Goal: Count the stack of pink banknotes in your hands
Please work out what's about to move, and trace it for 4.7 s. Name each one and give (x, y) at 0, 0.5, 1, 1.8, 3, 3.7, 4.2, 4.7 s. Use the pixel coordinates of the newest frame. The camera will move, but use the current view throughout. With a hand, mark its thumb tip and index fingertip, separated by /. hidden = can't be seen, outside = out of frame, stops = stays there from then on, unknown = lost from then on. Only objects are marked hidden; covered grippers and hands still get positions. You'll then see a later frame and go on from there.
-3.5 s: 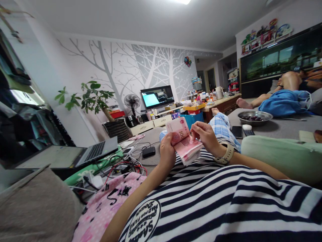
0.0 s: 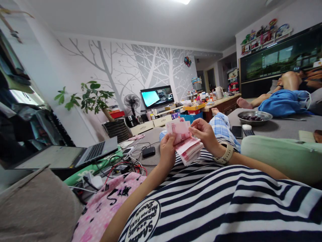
left hand: (175, 133)/(177, 133) (177, 133)/(178, 132) (169, 133)/(174, 133) (169, 135)/(177, 135) (172, 136)/(178, 136) (172, 133)/(177, 133) (177, 133)/(180, 132) unknown

